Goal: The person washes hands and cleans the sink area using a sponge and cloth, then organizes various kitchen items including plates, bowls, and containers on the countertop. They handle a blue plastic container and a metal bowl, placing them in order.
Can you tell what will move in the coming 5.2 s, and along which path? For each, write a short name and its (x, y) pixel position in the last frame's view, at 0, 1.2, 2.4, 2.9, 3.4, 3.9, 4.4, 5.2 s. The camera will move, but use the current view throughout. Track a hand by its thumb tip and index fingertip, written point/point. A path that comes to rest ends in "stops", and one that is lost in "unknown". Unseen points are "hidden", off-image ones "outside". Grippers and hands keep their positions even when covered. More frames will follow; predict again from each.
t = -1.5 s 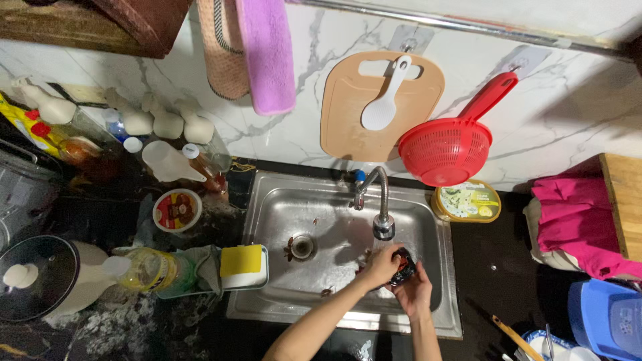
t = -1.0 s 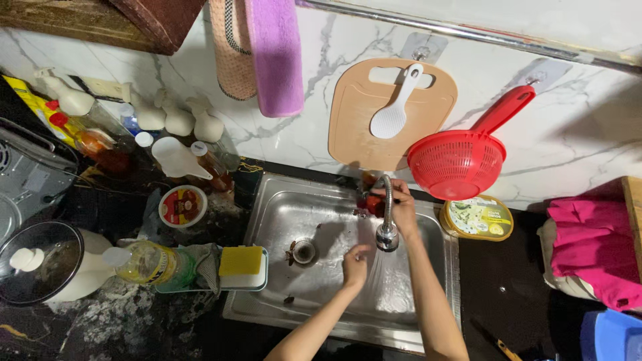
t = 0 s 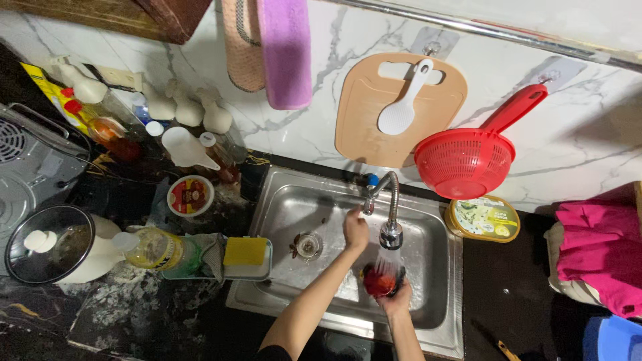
red, black and yellow cleaning cloth: (382, 280) (339, 266) (321, 232) (259, 162) (270, 169) (333, 172) (301, 173) (417, 212)
light blue caddy with dish soap and sponge: (211, 259) (211, 259) (211, 259) (211, 259) (211, 259) (220, 265) (234, 259) (265, 225)
left hand: (362, 219)/(363, 203) (346, 246)/(347, 250) (295, 238)/(297, 235) (251, 267)/(261, 268) (214, 275)/(231, 285) (210, 274)/(230, 287) (219, 272)/(221, 274) (248, 243)/(249, 245)
right hand: (398, 269)/(385, 261) (346, 249)/(340, 260) (317, 223)/(326, 221) (261, 159)/(269, 161) (278, 183)/(282, 175) (337, 176)/(339, 171) (314, 183)/(309, 165) (391, 210)/(411, 194)

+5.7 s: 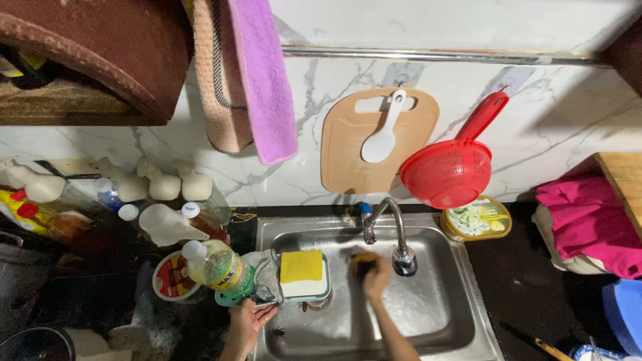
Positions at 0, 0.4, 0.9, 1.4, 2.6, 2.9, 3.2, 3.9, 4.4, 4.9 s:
red, black and yellow cleaning cloth: (363, 263) (421, 212) (333, 223) (323, 211) (247, 212) (241, 248) (284, 232) (347, 212) (274, 261) (263, 302)
light blue caddy with dish soap and sponge: (269, 279) (265, 285) (251, 293) (241, 309) (245, 328) (234, 340) (234, 335) (290, 228) (284, 219) (283, 218)
left hand: (254, 304)/(256, 305) (250, 311)/(251, 312) (238, 317)/(242, 317) (229, 329)/(226, 330) (220, 339)/(225, 347) (212, 358)/(220, 357) (211, 352)/(220, 352) (270, 245)/(268, 246) (270, 222)/(273, 223) (240, 260)/(244, 253)
right hand: (378, 260)/(372, 248) (395, 221)/(409, 204) (320, 241)/(321, 222) (320, 222)/(324, 206) (262, 223)/(251, 218) (258, 264)/(240, 263) (298, 236)/(288, 234) (325, 229)/(338, 210) (273, 267)/(271, 250) (271, 309)/(262, 301)

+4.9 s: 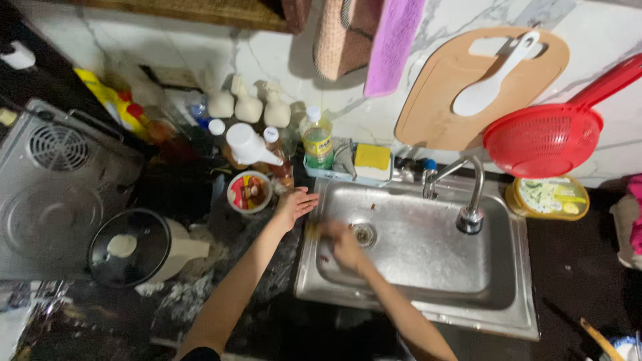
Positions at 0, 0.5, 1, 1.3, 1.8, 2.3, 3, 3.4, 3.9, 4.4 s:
red, black and yellow cleaning cloth: (320, 232) (312, 277) (320, 283) (399, 295) (328, 277) (323, 283) (362, 295) (449, 284) (391, 265) (401, 257)
chrome gooseneck faucet: (475, 178) (475, 178) (475, 178) (475, 178) (475, 178) (475, 178) (475, 178) (475, 178) (455, 184) (448, 178)
left hand: (303, 194)/(306, 190) (310, 217)/(313, 213) (321, 231)/(323, 226) (301, 246)/(303, 241) (316, 242)/(321, 237) (309, 246)/(313, 242) (324, 252)/(328, 248) (407, 291)/(399, 273) (383, 271)/(390, 263) (394, 264)/(400, 257)
right hand: (326, 240)/(319, 231) (333, 301)/(321, 295) (299, 303)/(300, 294) (409, 314)/(398, 295) (311, 298)/(305, 286) (309, 295)/(305, 283) (360, 315)/(353, 306) (449, 275)/(452, 269) (412, 215)/(414, 205) (412, 213)/(422, 191)

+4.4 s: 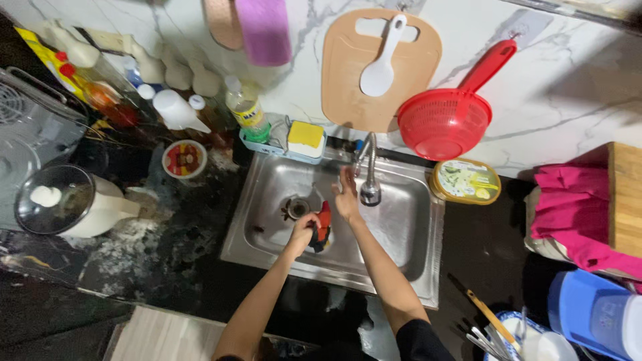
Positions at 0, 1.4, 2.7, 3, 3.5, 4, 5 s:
red, black and yellow cleaning cloth: (320, 229) (371, 224) (364, 227) (349, 230) (357, 222) (362, 227) (345, 224)
left hand: (315, 234)/(318, 228) (375, 205)/(373, 207) (357, 210)/(356, 216) (350, 214)/(349, 217) (355, 212)/(360, 212) (366, 218)/(361, 216) (337, 209)/(341, 215)
right hand: (336, 188)/(346, 168) (372, 192)/(363, 189) (381, 200)/(366, 206) (354, 205)/(351, 206) (360, 208)/(353, 209) (371, 208)/(364, 209) (359, 201)/(350, 205)

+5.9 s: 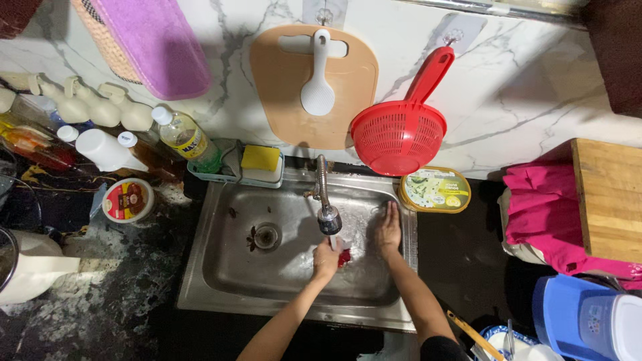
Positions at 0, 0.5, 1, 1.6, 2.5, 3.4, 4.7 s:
red, black and yellow cleaning cloth: (342, 256) (321, 254) (351, 236) (319, 234) (340, 263) (286, 242) (365, 181)
left hand: (339, 239)/(336, 242) (313, 235)/(314, 242) (355, 229)/(349, 229) (313, 214)/(304, 199) (355, 237)/(345, 253) (268, 213)/(278, 223) (242, 253)/(253, 253)
right hand: (372, 235)/(376, 216) (339, 238)/(336, 238) (371, 240)/(373, 249) (332, 229)/(324, 227) (323, 272)/(327, 278) (285, 249)/(306, 232) (349, 190)/(358, 178)

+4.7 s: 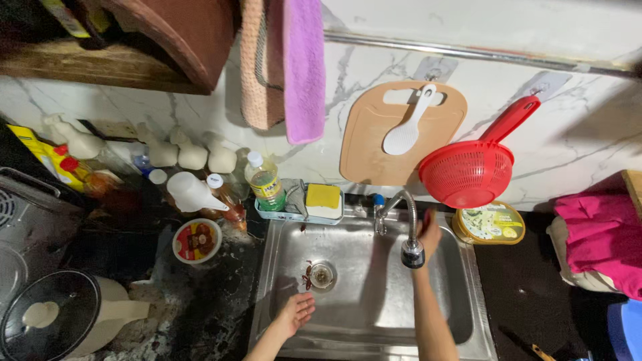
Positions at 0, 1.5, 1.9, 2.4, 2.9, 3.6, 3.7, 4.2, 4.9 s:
red, black and yellow cleaning cloth: (427, 220) (268, 281) (303, 308) (355, 343) outside outside (421, 336) (382, 332) (350, 329)
left hand: (306, 292)/(315, 293) (247, 274)/(251, 270) (266, 284)/(264, 277) (287, 312)/(285, 309) (325, 326)/(324, 322) (352, 333)/(351, 331) (357, 333)/(355, 331) (358, 331)/(359, 327) (335, 309)/(325, 305)
right hand: (411, 228)/(420, 217) (277, 299)/(269, 285) (301, 329)/(304, 305) (370, 350)/(364, 340) outside outside (423, 355)/(426, 338) (386, 352)/(389, 346) (344, 337)/(346, 321)

